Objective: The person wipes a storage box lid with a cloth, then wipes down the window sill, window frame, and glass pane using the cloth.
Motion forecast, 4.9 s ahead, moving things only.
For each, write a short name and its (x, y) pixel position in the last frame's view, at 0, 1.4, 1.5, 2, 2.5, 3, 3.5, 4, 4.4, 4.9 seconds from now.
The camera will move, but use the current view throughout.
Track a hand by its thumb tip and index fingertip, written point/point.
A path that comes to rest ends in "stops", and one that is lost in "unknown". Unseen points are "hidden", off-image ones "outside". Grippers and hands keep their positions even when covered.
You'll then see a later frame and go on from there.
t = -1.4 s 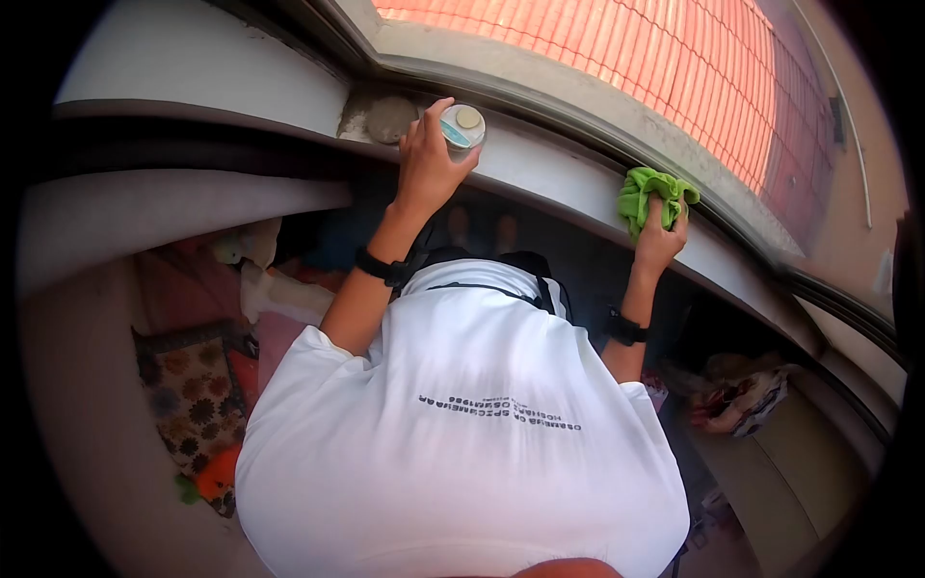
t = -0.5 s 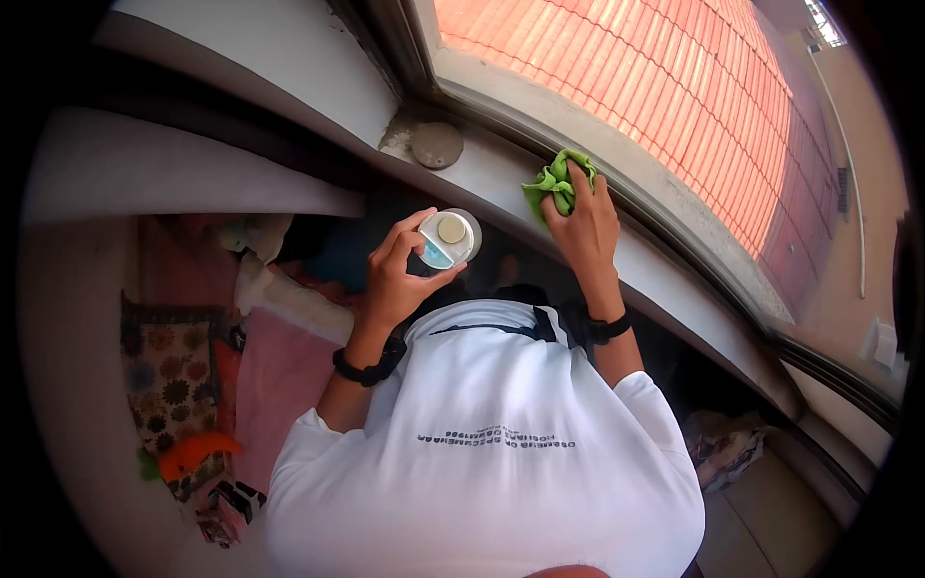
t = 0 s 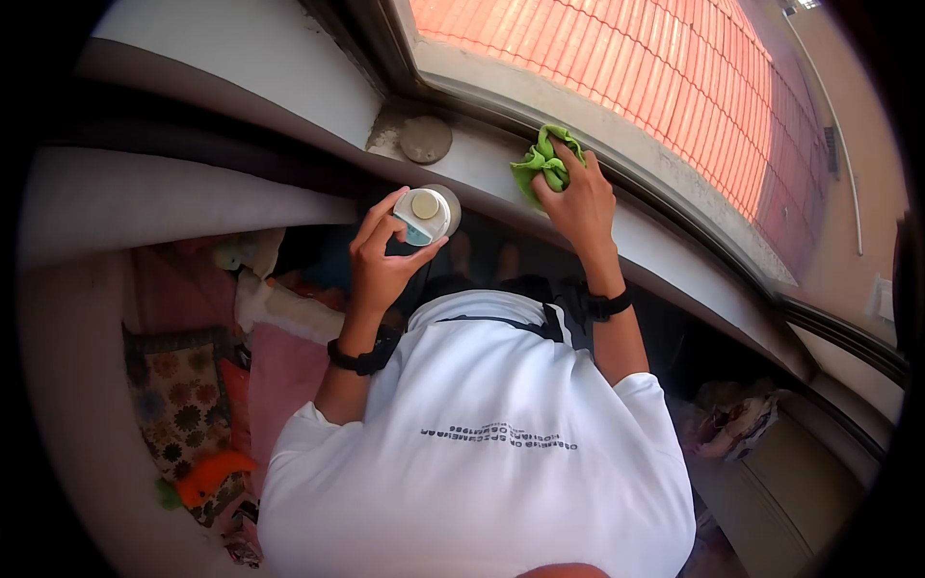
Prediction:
green cloth: (546, 162) (664, 265) (659, 255) (695, 287) (612, 215) (691, 281) (651, 263) (723, 313) (751, 330) (713, 300)
small jar with white and teal lid: (426, 214) (461, 141) stops
left hand: (435, 232)/(399, 233) (635, 289)/(658, 256) (640, 292)/(664, 260) (675, 309)/(686, 286) (600, 238)/(615, 207) (682, 279)/(695, 259) (644, 272)/(671, 247) (722, 314)/(742, 297) (736, 324)/(752, 308) (702, 299)/(721, 273)
right hand: (557, 177)/(569, 144) (657, 267)/(670, 253) (647, 264)/(660, 249) (695, 271)/(703, 269) (614, 223)/(621, 214) (690, 294)/(696, 291) (645, 283)/(656, 277) (722, 329)/(730, 327) (741, 341)/(754, 333) (709, 327)/(718, 306)

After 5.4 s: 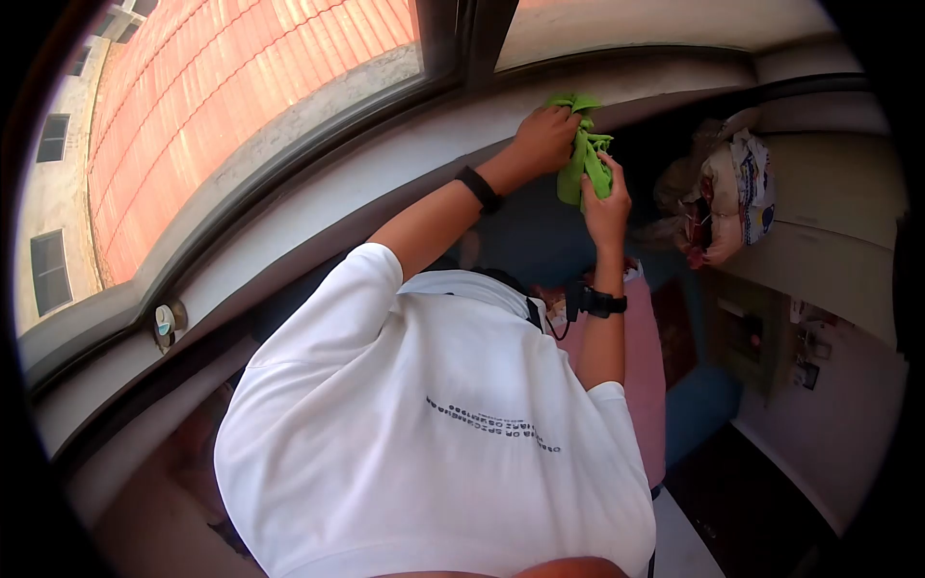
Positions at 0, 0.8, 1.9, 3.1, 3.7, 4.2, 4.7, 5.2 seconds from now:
green cloth: (581, 149) (454, 174) (639, 128) (655, 97) (582, 91) (701, 77) (662, 87) (680, 78)
left hand: (565, 142)/(576, 117) (439, 176)/(455, 145) (628, 138)/(642, 117) (617, 153)/(617, 132) (585, 124)/(579, 87) (700, 100)/(706, 75) (650, 105)/(656, 76) (673, 99)/(671, 72)
right hand: (586, 172)/(600, 150) (455, 193)/(461, 139) (629, 131)/(640, 116) (656, 98)/(677, 76) (579, 95)/(582, 73) (703, 77)/(707, 65) (663, 85)/(661, 61) (687, 81)/(681, 62)

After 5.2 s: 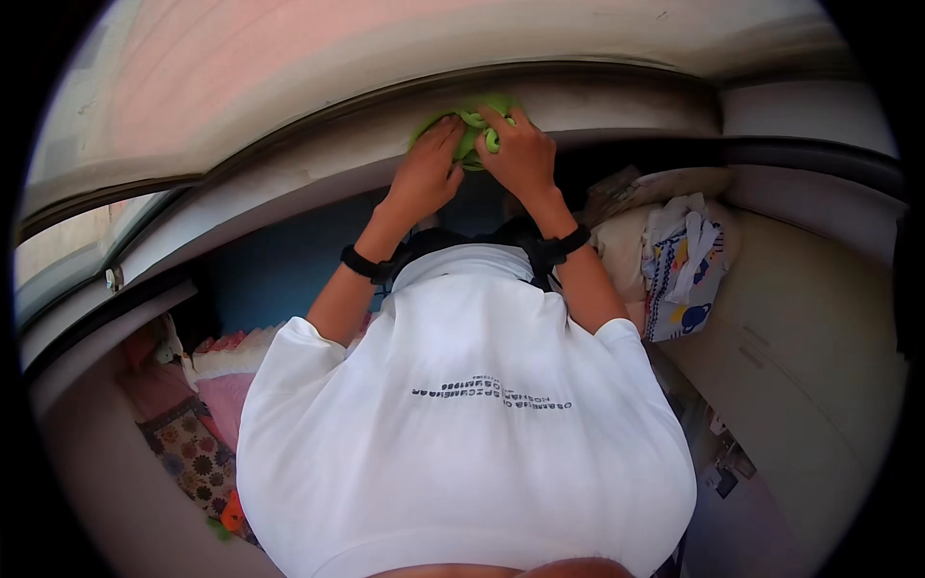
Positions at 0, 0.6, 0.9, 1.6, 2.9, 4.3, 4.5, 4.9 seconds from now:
green cloth: (473, 129) (692, 130) (633, 114) (538, 125) (390, 157) (212, 263) (202, 266) (155, 251)
left hand: (453, 161)/(460, 120) (559, 159)/(563, 151) (532, 162)/(537, 154) (459, 154)/(465, 143) (425, 191)/(384, 167) (221, 268)/(211, 265) (215, 269)/(202, 261) (164, 259)/(152, 255)
right hand: (482, 132)/(475, 103) (695, 113)/(703, 107) (628, 103)/(642, 95) (544, 110)/(557, 99) (389, 167)/(389, 152) (217, 260)/(210, 263) (212, 256)/(201, 260) (177, 264)/(156, 254)

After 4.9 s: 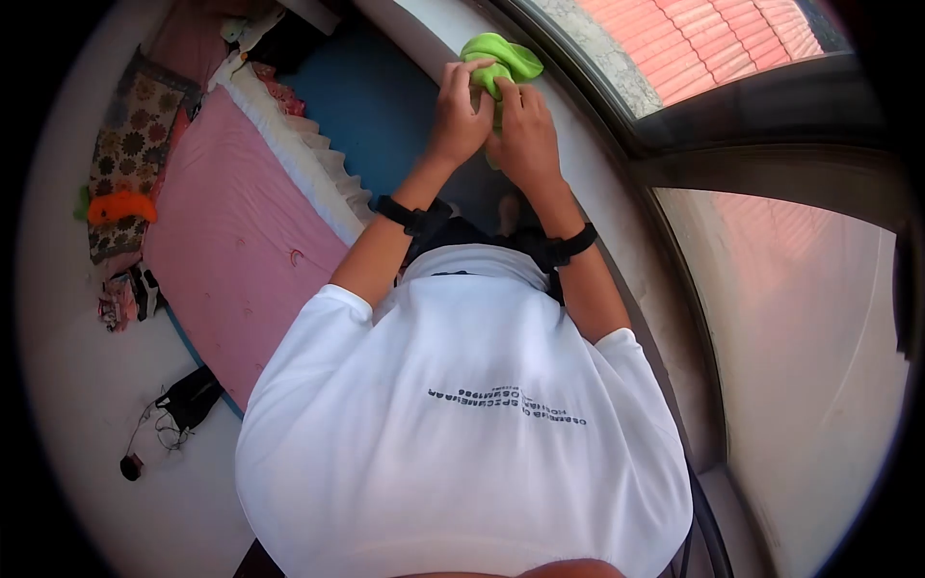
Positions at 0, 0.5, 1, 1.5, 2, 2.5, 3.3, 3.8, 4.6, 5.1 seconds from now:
green cloth: (500, 68) (597, 209) (473, 141) (565, 175) (526, 101) (467, 30) (561, 149) outside (599, 142) (515, 58)
left hand: (489, 86)/(489, 60) (588, 222)/(601, 213) (499, 117)/(499, 99) (549, 162)/(561, 141) (500, 108)/(515, 85) (459, 41)/(457, 12) (521, 139)/(554, 131) (403, 16)/outside (596, 127)/(592, 158) (490, 49)/(502, 41)
right hand: (492, 118)/(502, 76) (575, 221)/(600, 220) (478, 160)/(497, 161) (598, 222)/(610, 220) (506, 99)/(537, 84) (461, 43)/(474, 27) (556, 169)/(583, 165) outside (615, 120)/(631, 143) (515, 54)/(560, 69)

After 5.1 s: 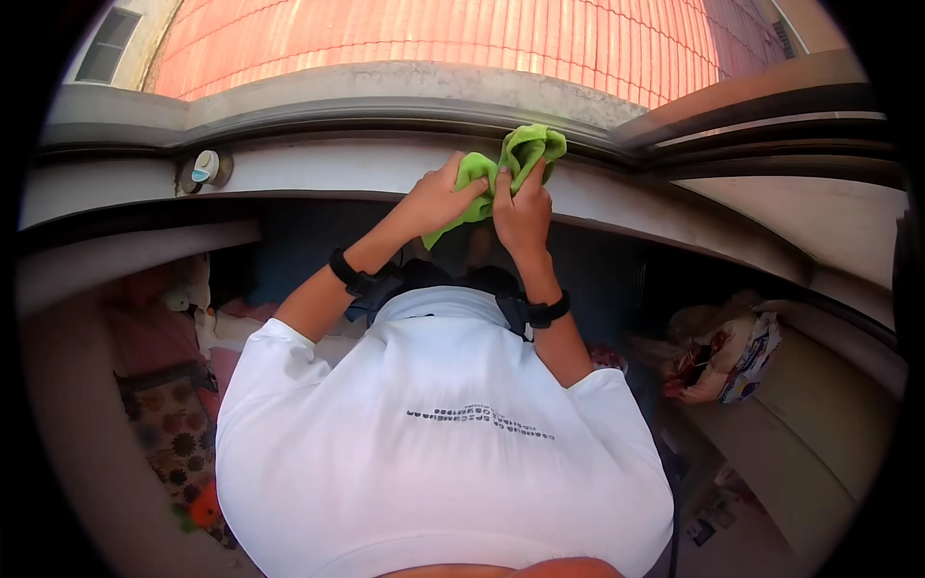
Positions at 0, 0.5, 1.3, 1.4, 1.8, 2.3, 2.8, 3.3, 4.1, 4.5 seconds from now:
green cloth: (502, 171) (592, 163) (237, 141) (251, 141) (370, 130) (278, 156) (483, 182) (340, 176) (401, 175) (288, 180)
left hand: (484, 183)/(473, 161) (560, 194)/(565, 135) (231, 151)/(212, 128) (246, 151)/(227, 125) (361, 173)/(366, 116) (251, 146)/(244, 127) (429, 181)/(437, 155) (323, 199)/(317, 163) unknown
right hand: (501, 168)/(535, 146) (600, 155)/(631, 146) (247, 163)/(261, 138) (264, 165)/(278, 138) (365, 163)/(383, 122) (306, 163)/(307, 137) (524, 204)/(545, 205) (358, 200)/(368, 158) (404, 184)/(420, 162) (295, 192)/(294, 166)

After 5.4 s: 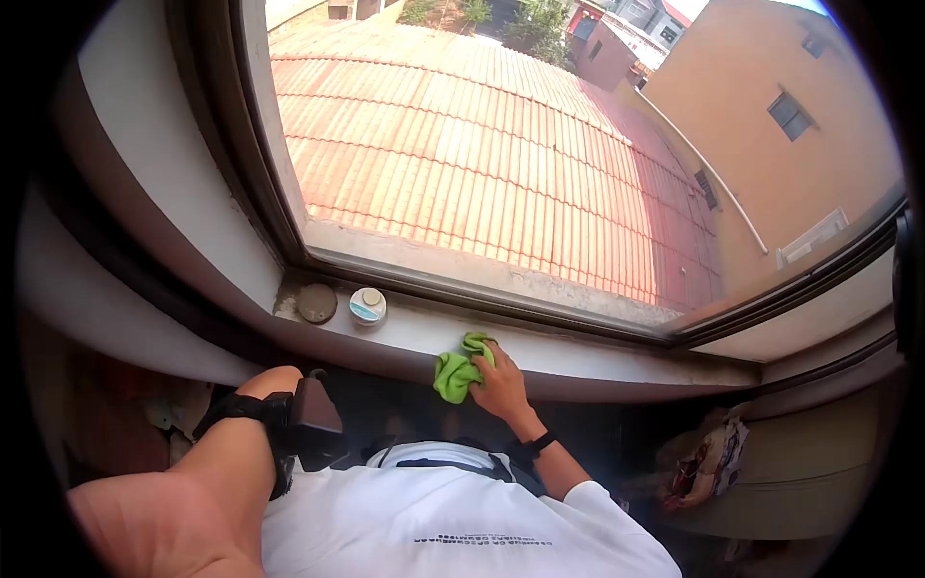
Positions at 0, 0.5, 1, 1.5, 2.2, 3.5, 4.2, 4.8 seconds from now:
green cloth: (461, 370) (473, 360) (550, 362) (479, 303) (747, 232) (753, 63) (363, 50) (335, 63)
right hand: (486, 378)/(486, 357) (473, 365)/(479, 338) (552, 380)/(574, 355) (499, 326)/(489, 309) (737, 255)/(769, 249) (715, 76)/(797, 79) (417, 78)/outside (378, 81)/(338, 29)

